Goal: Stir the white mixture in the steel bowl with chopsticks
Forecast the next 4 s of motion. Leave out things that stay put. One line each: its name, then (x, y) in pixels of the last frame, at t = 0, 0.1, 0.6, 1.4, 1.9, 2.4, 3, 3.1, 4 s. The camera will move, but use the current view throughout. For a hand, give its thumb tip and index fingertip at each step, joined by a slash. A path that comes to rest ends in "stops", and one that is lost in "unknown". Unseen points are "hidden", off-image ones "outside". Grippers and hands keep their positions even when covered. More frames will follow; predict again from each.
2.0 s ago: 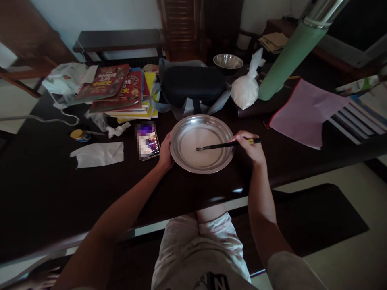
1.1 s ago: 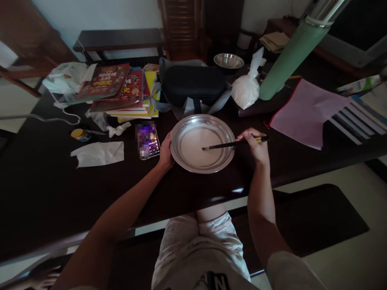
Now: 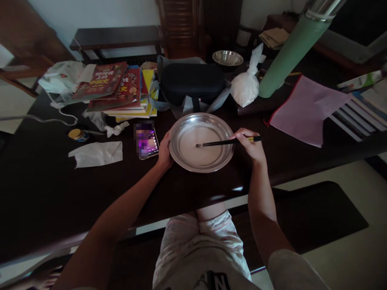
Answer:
black chopsticks with gold bands: (229, 142) (234, 139) (233, 144) (229, 142) (237, 141) (229, 143) (235, 143) (229, 142) (235, 140)
right hand: (236, 134)/(233, 140) (241, 130)/(236, 137) (240, 131)/(235, 139) (236, 134)/(233, 140) (243, 129)/(237, 137) (236, 134)/(232, 141) (241, 130)/(236, 138) (236, 134)/(232, 140) (241, 129)/(236, 137)

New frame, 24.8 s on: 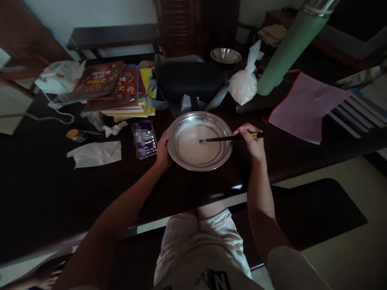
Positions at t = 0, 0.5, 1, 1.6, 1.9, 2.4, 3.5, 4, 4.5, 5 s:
right hand: (238, 127)/(233, 135) (233, 132)/(230, 139) (238, 127)/(234, 135) (234, 131)/(230, 138) (232, 132)/(230, 139) (239, 127)/(234, 135) (237, 128)/(233, 136) (233, 131)/(230, 138) (239, 126)/(235, 135) (232, 132)/(229, 138)

